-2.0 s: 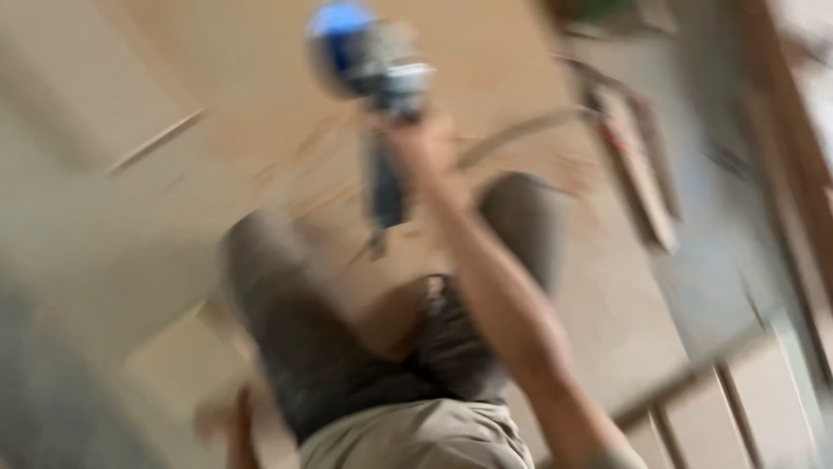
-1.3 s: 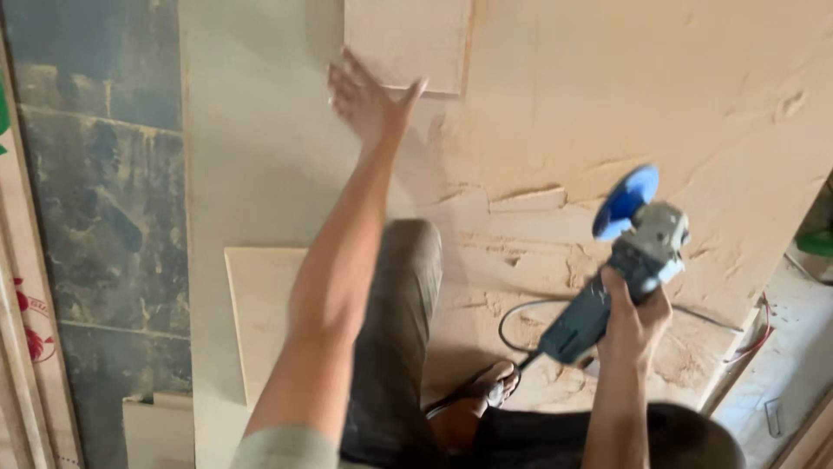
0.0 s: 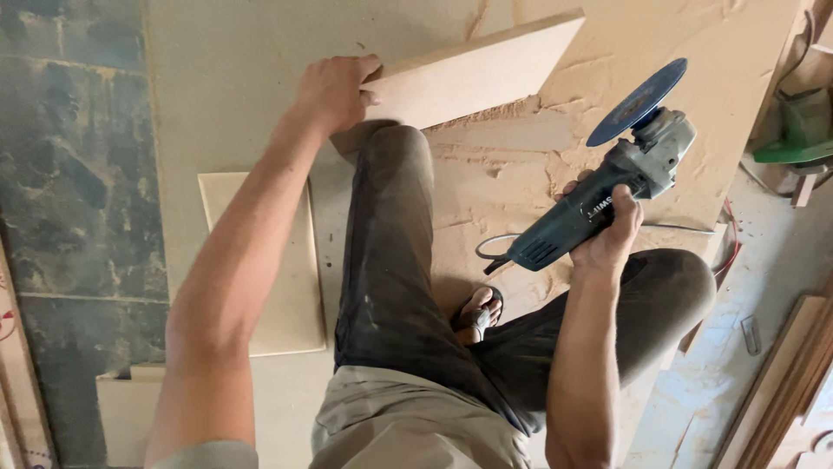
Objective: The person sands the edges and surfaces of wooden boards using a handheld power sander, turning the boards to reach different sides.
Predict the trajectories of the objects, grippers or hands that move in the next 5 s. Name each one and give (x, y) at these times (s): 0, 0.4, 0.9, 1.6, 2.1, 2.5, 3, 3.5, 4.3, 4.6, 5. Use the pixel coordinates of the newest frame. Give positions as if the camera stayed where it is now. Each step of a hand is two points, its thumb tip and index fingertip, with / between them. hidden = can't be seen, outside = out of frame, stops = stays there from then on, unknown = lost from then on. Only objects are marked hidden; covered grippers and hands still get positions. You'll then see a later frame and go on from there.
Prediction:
handheld power sander with blue disc: (614, 182) (624, 192) (530, 132) (411, 100) (579, 95) (669, 90) (425, 107) (432, 101) (665, 84) (524, 91) (400, 107)
pale rectangular wooden board: (462, 78) (457, 96) (426, 75) (446, 50) (440, 58) (454, 56) (434, 60) (451, 61) (452, 58) (420, 68) (449, 73)
left hand: (375, 99)/(371, 77) (366, 104)/(369, 80) (371, 102)/(362, 78) (367, 104)/(365, 88) (367, 103)/(361, 89) (371, 103)/(362, 92) (367, 107)/(358, 89) (371, 110)/(366, 94) (365, 109)/(355, 97) (366, 106)/(357, 92) (370, 111)/(363, 105)
right hand: (621, 191)/(607, 168) (654, 197)/(611, 177) (501, 147)/(519, 128) (403, 133)/(438, 102) (557, 120)/(593, 93) (637, 100)/(669, 82) (415, 142)/(456, 117) (423, 138)/(460, 112) (633, 96)/(665, 82) (500, 120)/(543, 82) (396, 141)/(427, 113)

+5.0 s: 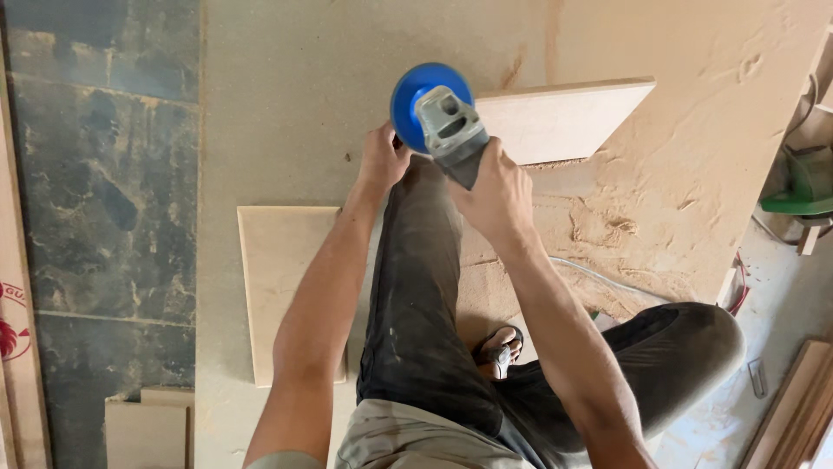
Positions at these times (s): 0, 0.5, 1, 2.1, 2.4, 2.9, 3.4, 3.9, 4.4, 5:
handheld power sander with blue disc: (457, 143) (545, 146) (685, 145) (474, 143) (602, 151) (702, 161) (638, 150) (658, 151) (472, 147) (646, 151)
pale rectangular wooden board: (527, 125) (473, 132) (501, 124) (527, 120) (502, 131) (510, 122) (501, 120) (505, 124) (532, 119) (509, 122)
left hand: (412, 137)/(406, 131) (416, 138)/(408, 124) (401, 143)/(392, 127) (413, 139)/(408, 124) (412, 139)/(402, 125) (415, 137)/(403, 124) (410, 137)/(398, 124) (410, 139)/(398, 125) (414, 137)/(410, 121) (421, 137)/(411, 110)
right hand: (450, 176)/(484, 151) (526, 173)/(566, 150) (657, 158)/(694, 136) (463, 177)/(501, 153) (575, 172)/(614, 145) (668, 173)/(701, 151) (614, 173)/(651, 150) (627, 166)/(660, 143) (460, 179)/(499, 152) (615, 169)/(650, 145)

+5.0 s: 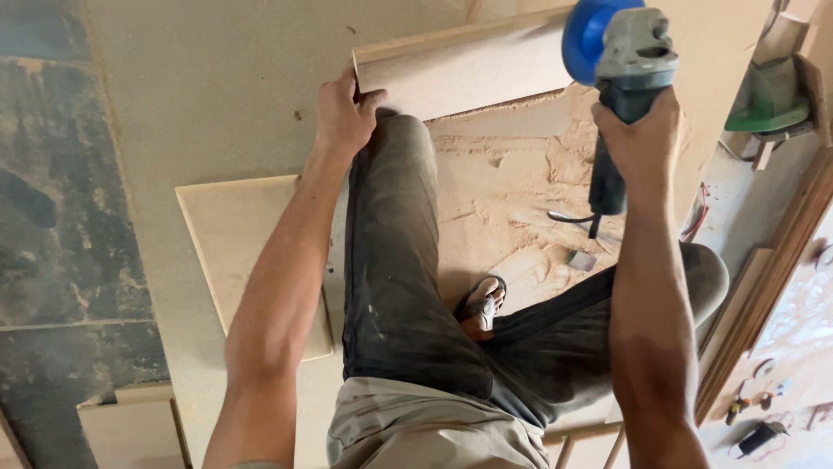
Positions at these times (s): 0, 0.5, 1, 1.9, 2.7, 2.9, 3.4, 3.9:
handheld power sander with blue disc: (626, 91) (469, 97) (571, 92) (642, 86) (567, 103) (670, 96) (545, 124) (453, 125)
pale rectangular wooden board: (479, 69) (514, 57) (475, 75) (471, 69) (466, 73) (479, 70) (459, 87) (512, 67)
left hand: (384, 95)/(369, 64) (383, 95)/(370, 74) (381, 97)/(371, 74) (373, 98)/(359, 85) (374, 96)/(360, 84) (377, 100)/(361, 87) (385, 103)/(374, 86) (385, 106)/(377, 92)
right hand: (594, 113)/(630, 84) (458, 131)/(494, 102) (547, 124)/(583, 83) (613, 108)/(649, 76) (551, 130)/(592, 93) (640, 110)/(673, 83) (527, 151)/(562, 113) (445, 159)/(483, 121)

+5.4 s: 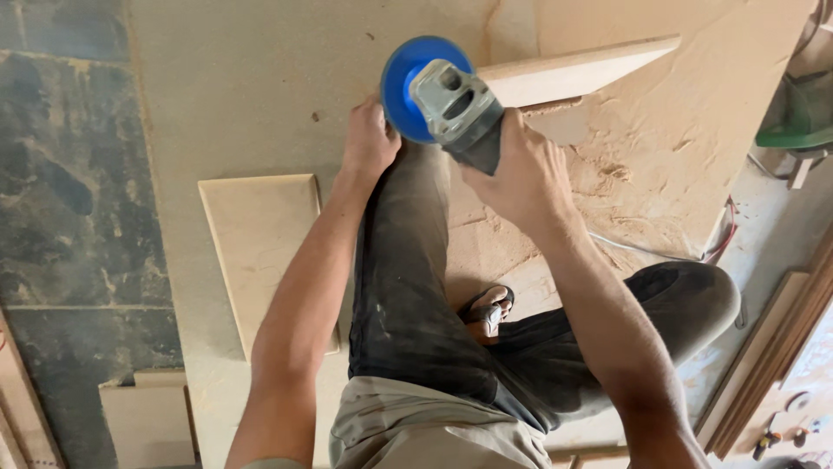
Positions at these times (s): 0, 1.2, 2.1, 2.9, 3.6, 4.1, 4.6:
handheld power sander with blue disc: (469, 125) (509, 126) (769, 114) (484, 129) (767, 117) (662, 179) (560, 113)
pale rectangular wooden board: (536, 82) (553, 80) (519, 89) (541, 87) (515, 96) (506, 73) (484, 65)
left hand: (400, 115)/(398, 99) (404, 111)/(391, 87) (408, 110)/(399, 102) (403, 120)/(400, 102) (408, 115)/(397, 110) (399, 89)/(387, 69) (345, 61)/(371, 66)
right hand: (467, 167)/(503, 120) (496, 168)/(533, 118) (732, 128)/(759, 117) (481, 171)/(508, 122) (731, 138)/(767, 117) (685, 169)/(661, 159) (533, 128)/(559, 105)

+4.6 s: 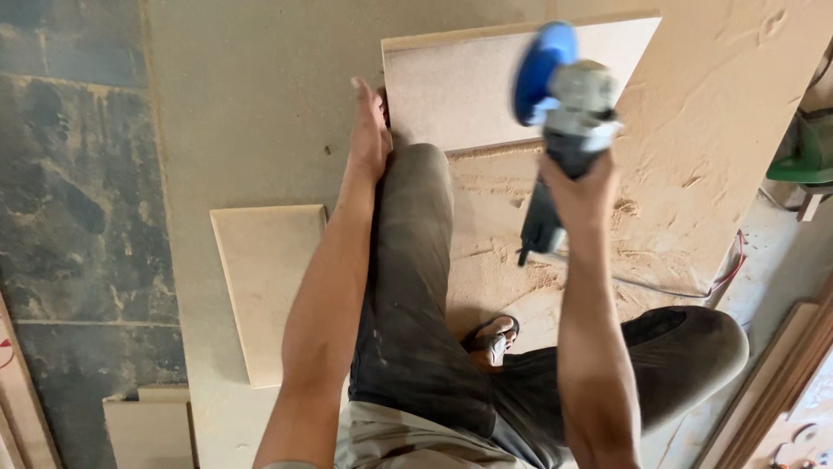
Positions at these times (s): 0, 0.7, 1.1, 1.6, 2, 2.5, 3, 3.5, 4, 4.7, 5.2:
handheld power sander with blue disc: (570, 141) (501, 91) (678, 94) (621, 102) (457, 92) (508, 93) (712, 98) (528, 93) (457, 92) (694, 111) (559, 118)
pale rectangular wooden board: (495, 89) (541, 73) (494, 85) (501, 89) (514, 77) (539, 75) (499, 86) (563, 74) (518, 76) (503, 82) (465, 91)
left hand: (356, 84)/(382, 86) (343, 81)/(402, 83) (344, 79)/(391, 91) (392, 106)/(395, 97) (397, 95)/(399, 83) (395, 101)/(399, 90) (391, 103)/(391, 96) (403, 98)/(406, 88) (398, 95)/(403, 84) (397, 102)/(395, 91) (395, 107)/(393, 100)
right hand: (542, 155)/(569, 132) (490, 125)/(529, 98) (648, 110)/(686, 89) (587, 123)/(634, 92) (455, 126)/(491, 90) (499, 123)/(538, 92) (680, 111)/(723, 92) (513, 121)/(553, 96) (461, 125)/(488, 83) (661, 117)/(697, 106) (537, 137)/(571, 114)

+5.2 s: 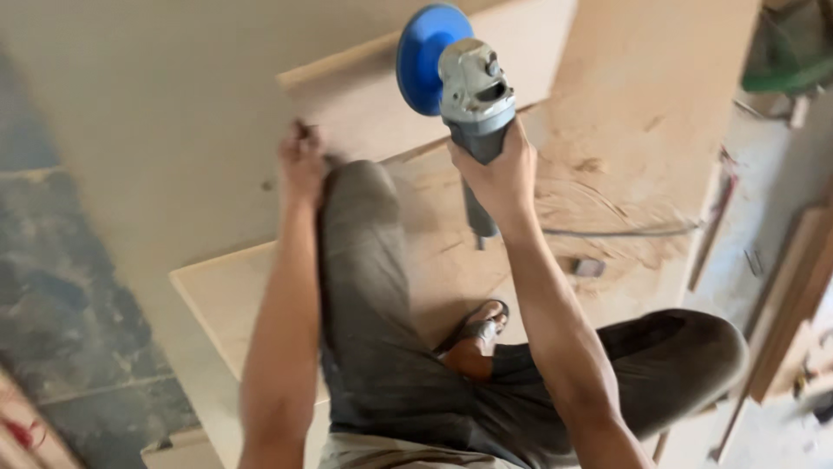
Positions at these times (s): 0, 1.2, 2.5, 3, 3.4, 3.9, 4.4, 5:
handheld power sander with blue disc: (475, 117) (671, 56) (570, 92) (657, 126) (588, 170) (525, 146) (371, 147) (681, 72)
pale rectangular wooden board: (391, 94) (429, 86) (433, 94) (432, 96) (429, 106) (417, 100) (448, 84) (429, 97)
left hand: (320, 130)/(318, 121) (320, 137)/(322, 124) (327, 137)/(329, 121) (308, 115)/(313, 116) (278, 110)/(313, 117) (240, 121)/(306, 96) stops
right hand: (455, 143)/(487, 109) (641, 74)/(671, 53) (549, 130)/(595, 79) (628, 141)/(639, 123) (634, 163)/(586, 145) (500, 170)/(528, 133) (382, 191)/(408, 149) (650, 84)/(688, 66)

